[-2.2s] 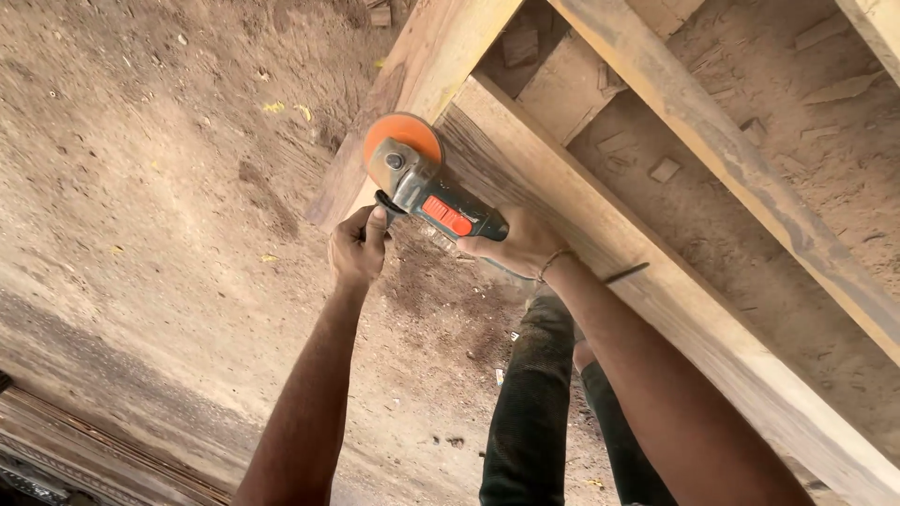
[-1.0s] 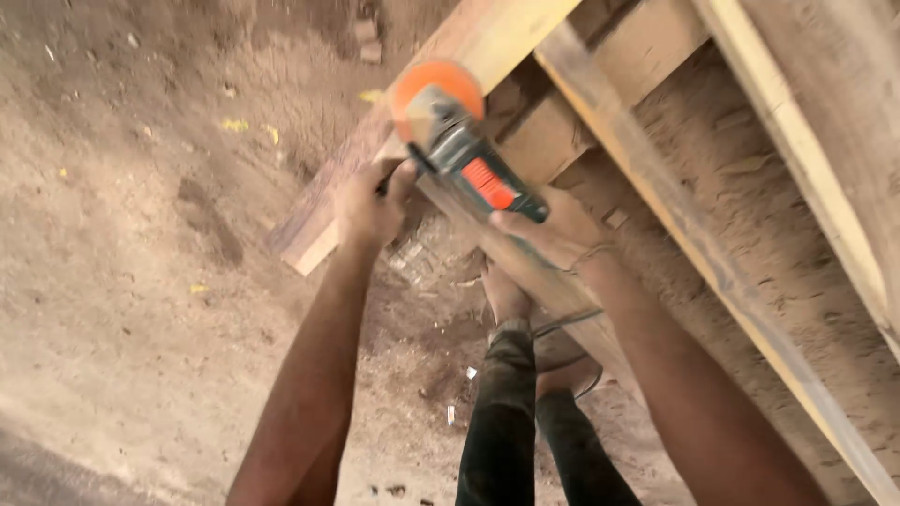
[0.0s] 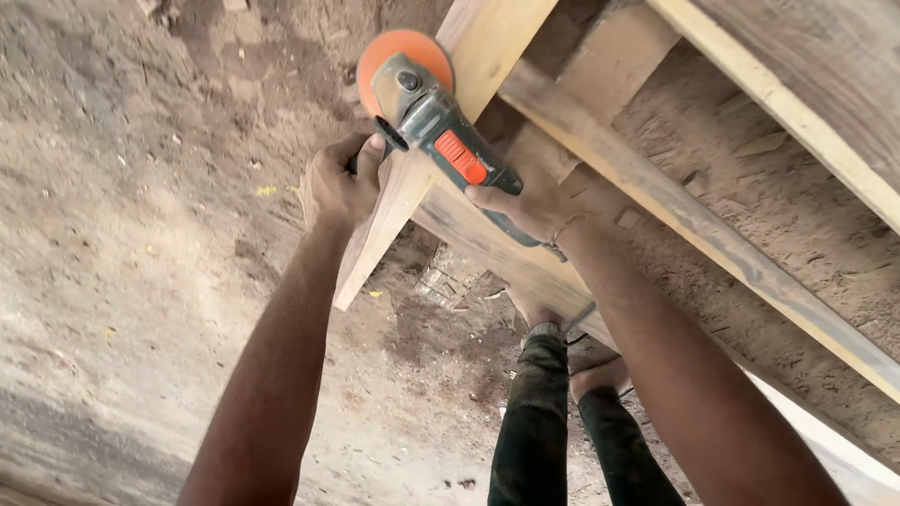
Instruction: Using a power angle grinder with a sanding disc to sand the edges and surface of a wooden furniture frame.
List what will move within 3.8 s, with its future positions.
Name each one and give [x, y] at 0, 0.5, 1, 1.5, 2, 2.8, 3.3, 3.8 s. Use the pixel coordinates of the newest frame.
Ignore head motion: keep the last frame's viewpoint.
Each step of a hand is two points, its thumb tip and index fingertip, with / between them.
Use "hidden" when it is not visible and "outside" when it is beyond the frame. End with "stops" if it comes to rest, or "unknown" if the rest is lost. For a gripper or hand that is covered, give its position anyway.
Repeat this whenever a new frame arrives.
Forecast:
angle grinder with orange sanding disc: [437, 132] [476, 120] [480, 126] [372, 269] [500, 186] [352, 311] [401, 296] [386, 309]
left hand: [381, 135]/[376, 158] [414, 133]/[412, 145] [412, 128]/[408, 146] [337, 285]/[345, 295] [428, 208]/[429, 203] [321, 338]/[327, 335] [374, 329]/[380, 320] [370, 343]/[382, 336]
right hand: [473, 197]/[486, 194] [505, 192]/[519, 166] [502, 194]/[519, 164] [405, 315]/[422, 295] [536, 232]/[546, 222] [388, 341]/[406, 326] [437, 326]/[455, 300] [416, 333]/[429, 286]

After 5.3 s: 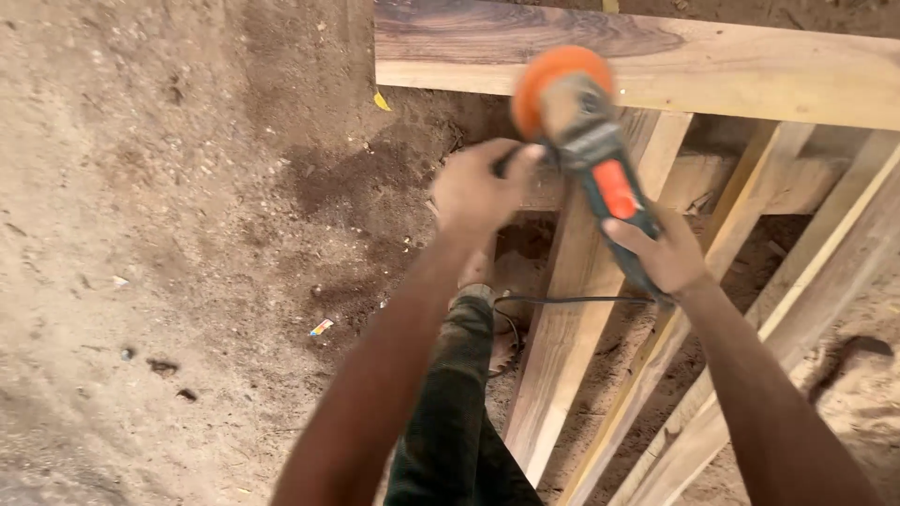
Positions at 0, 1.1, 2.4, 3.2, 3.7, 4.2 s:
angle grinder with orange sanding disc: [596, 155] [639, 245] [608, 294] [575, 206] [581, 224] [532, 341]
left hand: [536, 149]/[518, 151] [617, 218]/[595, 206] [601, 269]/[584, 258] [553, 178]/[531, 162] [551, 190]/[527, 183] [524, 329]/[504, 316]
right hand: [609, 226]/[613, 215] [623, 304]/[615, 298] [575, 345]/[566, 336] [544, 271]/[547, 261] [549, 287]/[548, 272] [499, 387]/[495, 374]

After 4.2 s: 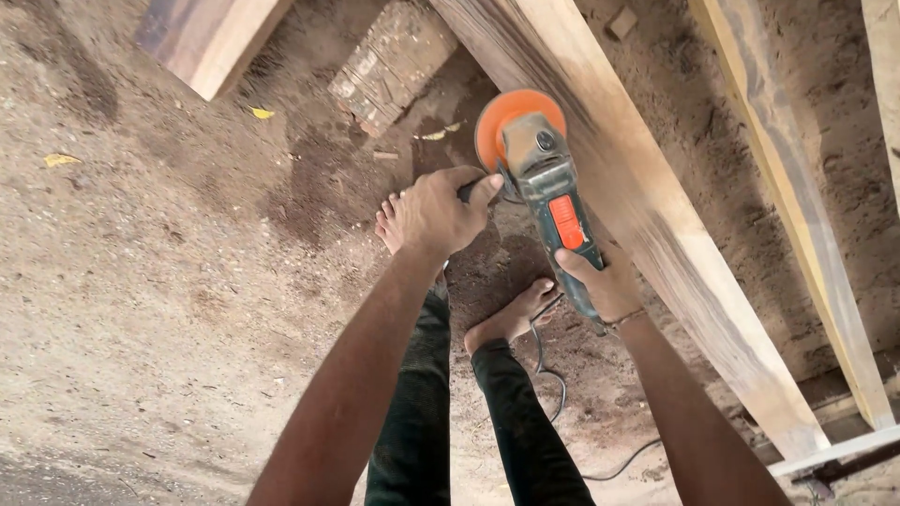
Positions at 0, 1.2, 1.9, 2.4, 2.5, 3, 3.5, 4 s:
angle grinder with orange sanding disc: [550, 187] [539, 157] [544, 136] [608, 269] [609, 280] [511, 51] [634, 211] [680, 287]
left hand: [502, 180]/[489, 186] [484, 144]/[472, 148] [495, 117]/[476, 120] [580, 246]/[562, 246] [581, 252]/[563, 249] [466, 50]/[443, 47] [605, 199]/[579, 190] [663, 276]/[640, 265]
right hand: [562, 258]/[563, 250] [543, 229]/[547, 219] [555, 215]/[557, 198] [593, 328]/[590, 316] [589, 332]/[584, 320] [538, 148]/[556, 131] [633, 277]/[633, 259] [670, 344]/[664, 323]

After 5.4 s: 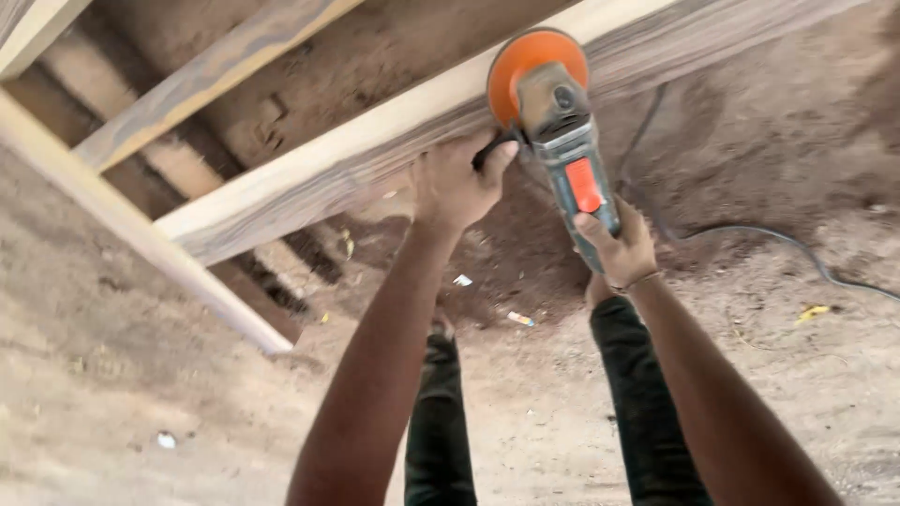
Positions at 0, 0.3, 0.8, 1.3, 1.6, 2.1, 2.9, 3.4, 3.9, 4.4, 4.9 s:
angle grinder with orange sanding disc: [568, 150] [394, 204] [251, 266] [489, 174] [671, 133] [519, 199] [360, 258] [287, 282] [467, 226] [682, 196] [529, 203]
left hand: [514, 145]/[495, 154] [340, 210]/[340, 207] [228, 283]/[238, 278] [433, 198]/[435, 190] [604, 146]/[590, 151] [470, 198]/[456, 197] [309, 266]/[310, 262] [268, 296]/[279, 291] [417, 245]/[420, 234] [615, 197]/[600, 194] [474, 198]/[460, 203]
right hand: [578, 219]/[584, 205] [419, 257]/[447, 238] [289, 299]/[322, 274] [530, 233]/[565, 211] [685, 212]/[702, 200] [525, 259]/[539, 236] [378, 305]/[403, 280] [317, 321]/[345, 288] [507, 281]/[528, 245] [689, 263]/[712, 235] [539, 272]/[561, 235]

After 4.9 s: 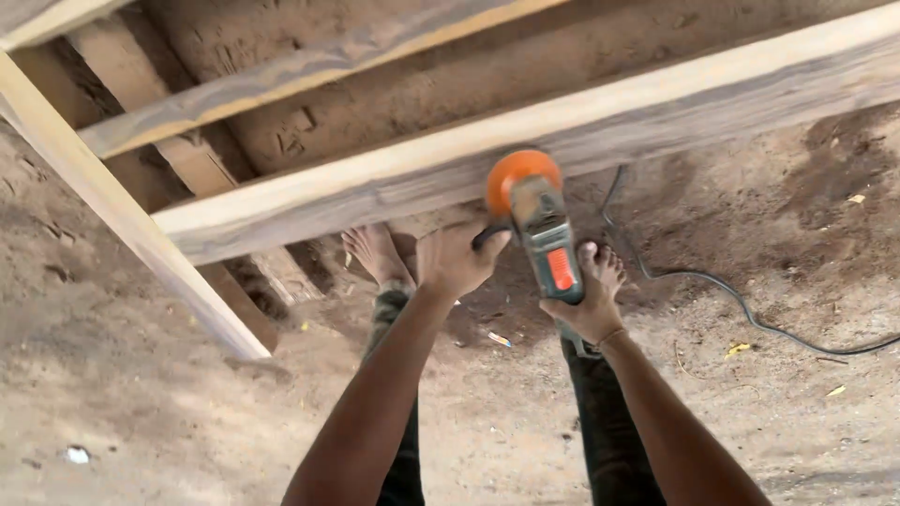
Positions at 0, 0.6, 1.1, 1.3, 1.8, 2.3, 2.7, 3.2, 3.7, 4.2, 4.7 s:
angle grinder with orange sanding disc: [547, 240] [208, 151] [137, 178] [110, 171] [115, 175] [185, 129] [306, 112] [117, 181] [208, 153] [341, 109] [518, 90]
left hand: [509, 234]/[491, 236] [171, 180]/[189, 182] [120, 211]/[141, 210] [98, 204]/[121, 203] [101, 207]/[129, 209] [170, 166]/[195, 168] [257, 147]/[274, 149] [108, 216]/[143, 213] [184, 186]/[209, 188] [304, 143]/[322, 148] [455, 87]/[452, 99]
right hand: [546, 301]/[565, 269] [241, 199]/[269, 161] [157, 217]/[182, 181] [141, 206]/[158, 165] [143, 205]/[162, 171] [212, 170]/[233, 130] [348, 161]/[374, 121] [147, 212]/[154, 162] [243, 191]/[258, 140] [380, 159]/[398, 106] [534, 151]/[553, 145]

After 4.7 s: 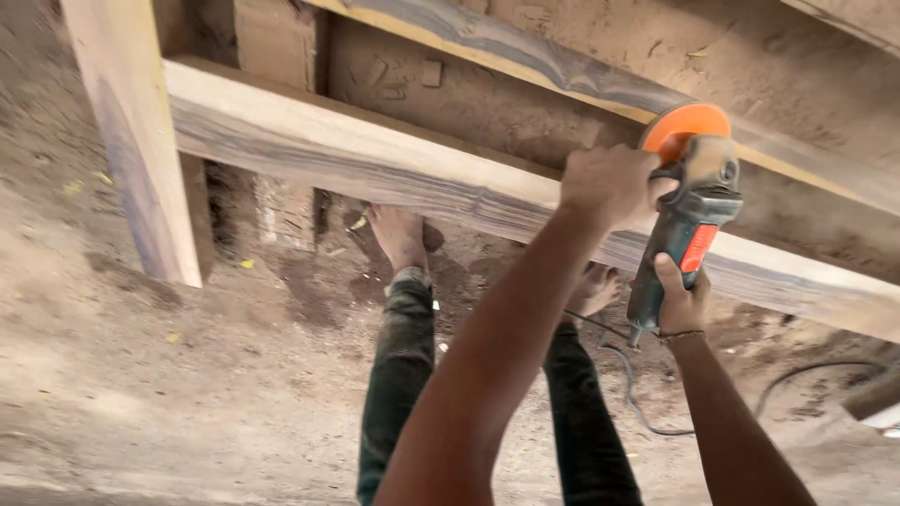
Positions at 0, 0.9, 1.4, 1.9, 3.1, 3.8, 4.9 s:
angle grinder with orange sanding disc: [696, 211] [225, 50] [542, 132] [755, 210] [569, 167] outside outside
left hand: [669, 183]/[639, 179] [166, 43]/[166, 47] [491, 125]/[476, 124] [727, 197]/[694, 193] [548, 144]/[527, 137] outside outside
right hand: [661, 257]/[662, 253] [246, 133]/[297, 96] [540, 208]/[572, 170] [733, 270]/[750, 244] [546, 225]/[564, 198] outside outside

